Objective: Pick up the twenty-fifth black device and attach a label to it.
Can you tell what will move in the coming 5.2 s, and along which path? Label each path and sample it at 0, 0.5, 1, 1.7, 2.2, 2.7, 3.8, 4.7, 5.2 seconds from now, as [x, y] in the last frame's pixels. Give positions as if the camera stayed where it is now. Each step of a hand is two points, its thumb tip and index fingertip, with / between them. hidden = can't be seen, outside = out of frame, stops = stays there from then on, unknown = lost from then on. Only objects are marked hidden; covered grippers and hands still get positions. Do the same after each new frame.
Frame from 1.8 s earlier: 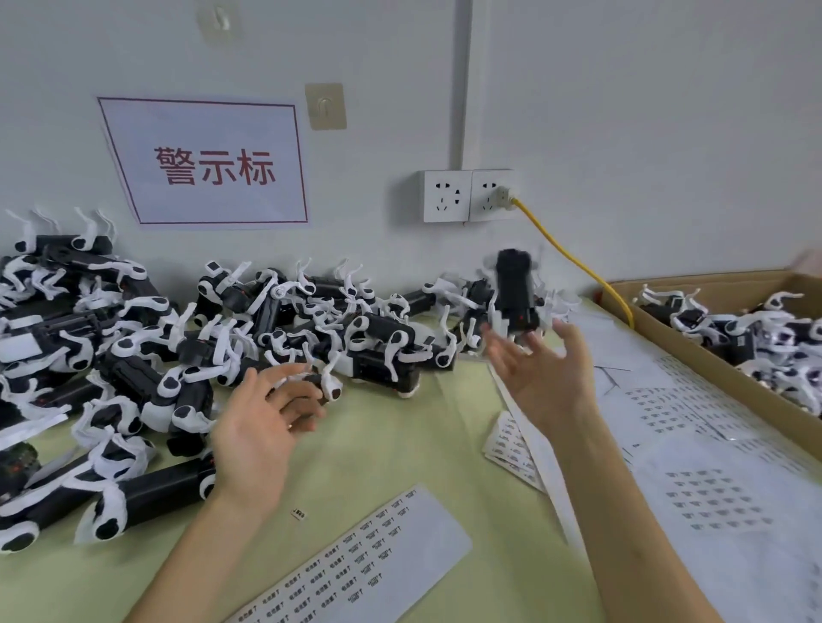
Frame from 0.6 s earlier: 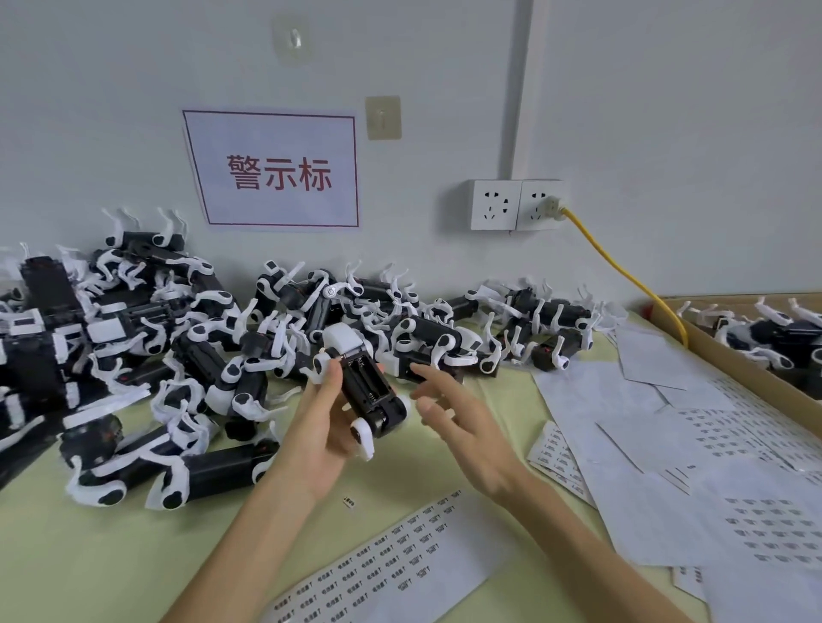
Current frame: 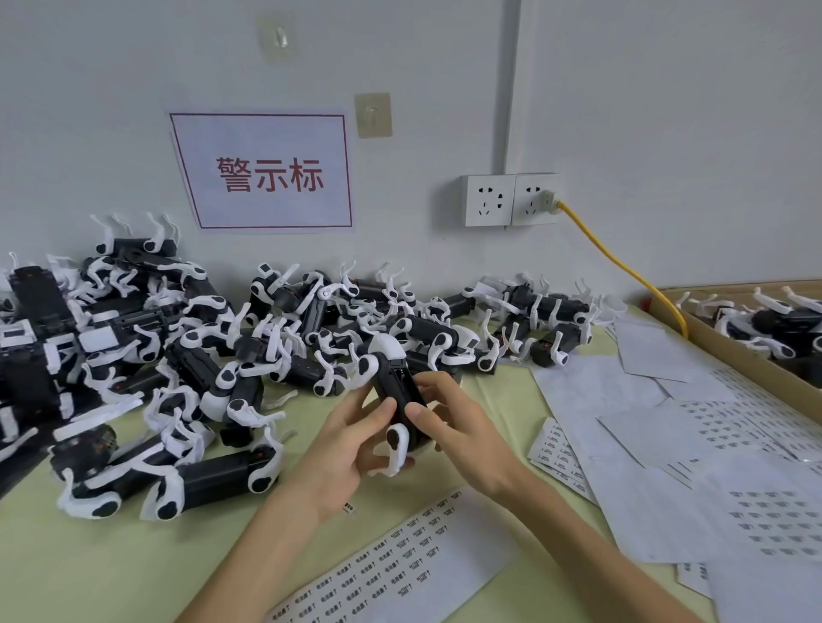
black robot dog toy with white legs: [398, 398] [441, 364] [439, 378] [412, 410] [421, 415] [357, 373] [294, 392] [356, 411] [366, 417]
long white label sheet: [401, 563] [401, 563] [401, 563] [401, 563] [401, 563] [401, 563] [472, 348] [411, 382] [436, 436]
left hand: [399, 396]/[405, 371] [412, 422]/[422, 418] [421, 433]/[420, 427] [399, 394]/[419, 406] [409, 399]/[431, 403] [338, 366]/[390, 371] [309, 360]/[328, 365] [385, 394]/[408, 379] [397, 399]/[410, 378]
right hand: [409, 403]/[404, 383] [438, 379]/[452, 364] [442, 382]/[445, 359] [409, 401]/[410, 394] [425, 390]/[424, 400] [415, 407]/[414, 394] [483, 351]/[489, 322] [424, 402]/[416, 370] [421, 397]/[422, 391]

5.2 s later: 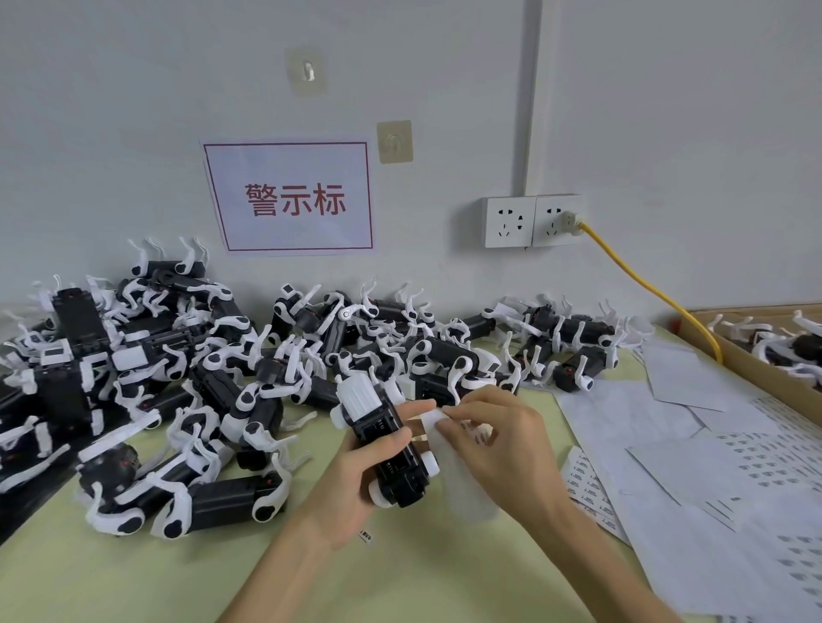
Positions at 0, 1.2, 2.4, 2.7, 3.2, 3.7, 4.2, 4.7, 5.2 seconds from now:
black robot dog toy with white legs: [385, 444] [406, 463] [386, 450] [379, 443] [382, 446] [380, 431] [380, 407] [421, 378] [430, 432]
long white label sheet: [457, 465] [494, 465] [486, 518] stops
left hand: [418, 427]/[431, 404] [442, 471]/[457, 432] [418, 438]/[437, 425] [411, 426]/[429, 412] [408, 429]/[427, 416] [380, 405]/[413, 398] [348, 383]/[405, 382] [414, 416]/[437, 407] [395, 406]/[433, 417]
right hand: [442, 423]/[442, 417] [465, 421]/[471, 445] [459, 418]/[453, 390] [463, 400]/[458, 388] [451, 408]/[451, 419] [444, 417]/[444, 428] [397, 480]/[438, 363] [449, 399]/[494, 344] [468, 395]/[472, 360]

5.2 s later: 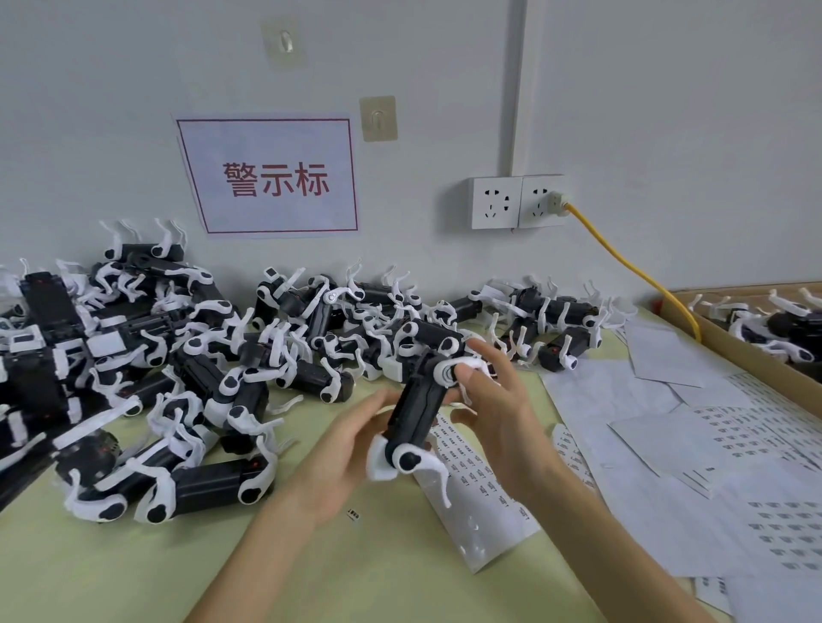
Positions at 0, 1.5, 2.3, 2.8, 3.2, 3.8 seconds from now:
left hand: [381, 386]/[419, 397] [411, 406]/[416, 395] [413, 410]/[414, 390] [416, 414]/[417, 392] [416, 401]/[439, 402] [417, 399]/[437, 398]
right hand: [453, 374]/[458, 339] [429, 388]/[430, 401] [432, 392]/[434, 402] [428, 397]/[445, 413] [426, 392]/[439, 407] [428, 397]/[446, 417]

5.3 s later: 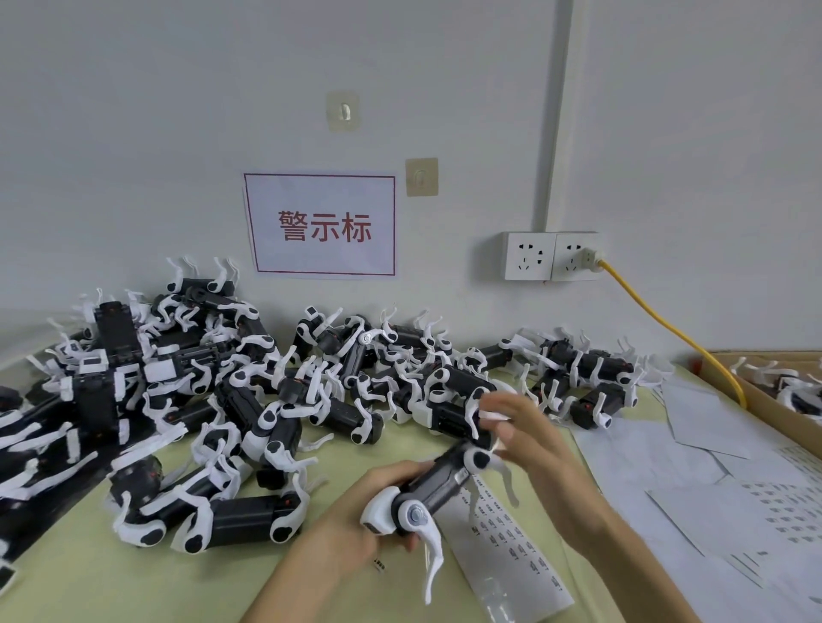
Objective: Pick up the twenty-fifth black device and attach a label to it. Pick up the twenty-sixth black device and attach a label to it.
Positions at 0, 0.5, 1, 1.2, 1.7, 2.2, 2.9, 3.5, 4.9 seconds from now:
black robot dog toy with white legs: [437, 486] [429, 483] outside hidden hidden hidden hidden hidden hidden
black robot dog toy with white legs: [462, 382] [462, 382] [462, 382] [462, 382] [466, 384] [464, 348] [433, 435] [452, 459] [373, 436]
left hand: [432, 472]/[443, 481] [396, 454]/[411, 458] [376, 433]/[402, 442] [382, 438]/[407, 448] [377, 438]/[400, 448] [384, 441]/[408, 449] [406, 426]/[426, 432] [420, 434]/[464, 458] [378, 422]/[400, 419]
right hand: [493, 436]/[473, 412] [461, 487]/[454, 491] [719, 389]/[660, 364] [615, 385]/[586, 372] [476, 392]/[494, 372] [487, 388]/[487, 348] [456, 453]/[464, 389] [482, 441]/[466, 409] [455, 473]/[458, 424]

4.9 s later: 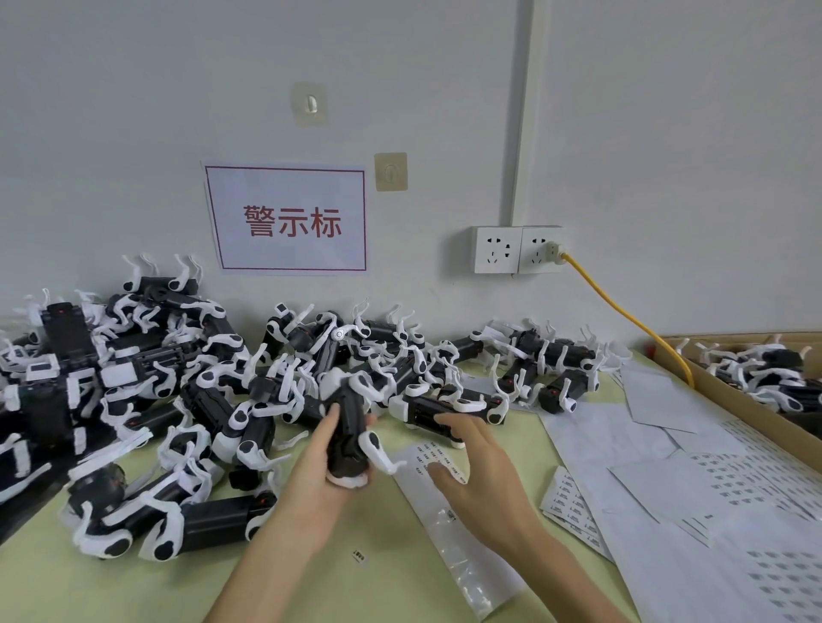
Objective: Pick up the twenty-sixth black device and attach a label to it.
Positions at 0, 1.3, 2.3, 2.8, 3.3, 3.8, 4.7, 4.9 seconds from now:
black robot dog toy with white legs: [348, 430] [371, 444] [379, 451] [384, 455] [390, 460] [390, 460] [371, 446] [376, 448]
long white label sheet: [451, 529] [454, 487] [465, 504] [477, 517] [485, 520] [485, 518] [478, 534] [478, 534]
left hand: [353, 416]/[376, 412] [394, 432]/[415, 432] [406, 452]/[426, 444] [403, 443]/[433, 441] [417, 459]/[443, 449] [416, 456]/[439, 444] [392, 436]/[413, 431] [401, 436]/[428, 430]
right hand: [430, 462]/[432, 414] [433, 474]/[426, 426] [432, 444]/[436, 435] [443, 441]/[447, 453] [461, 434]/[455, 446] [454, 433]/[450, 445] [452, 429]/[456, 420] [438, 429]/[445, 424]

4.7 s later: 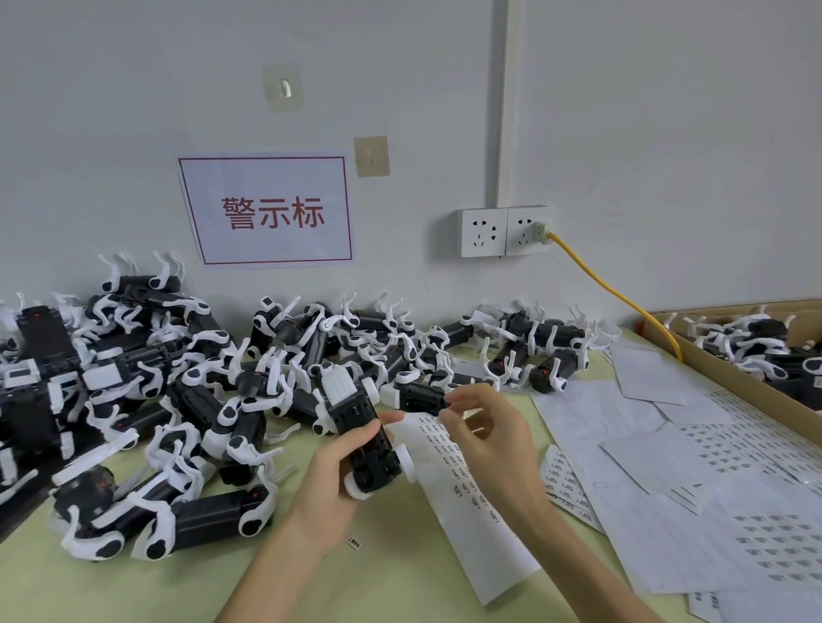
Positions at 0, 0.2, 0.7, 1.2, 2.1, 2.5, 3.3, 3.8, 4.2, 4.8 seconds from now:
black robot dog toy with white legs: [361, 434] [365, 436] [349, 430] [370, 440] [373, 417] [404, 393] [419, 417] [398, 438] [401, 439] [409, 442]
left hand: [381, 423]/[404, 417] [390, 423]/[418, 416] [367, 412]/[397, 402] [394, 433]/[411, 416] [387, 413]/[420, 408] [422, 481]/[445, 452] [384, 429]/[400, 423] [394, 421]/[425, 428] [403, 424]/[422, 411] [420, 434]/[422, 415]
right hand: [442, 413]/[445, 404] [428, 414]/[435, 408] [430, 417]/[427, 426] [428, 421]/[429, 434] [389, 474]/[427, 377] [430, 414]/[477, 354] [461, 397]/[447, 387] [453, 402]/[451, 404] [431, 415]/[432, 426] [432, 418]/[431, 433]

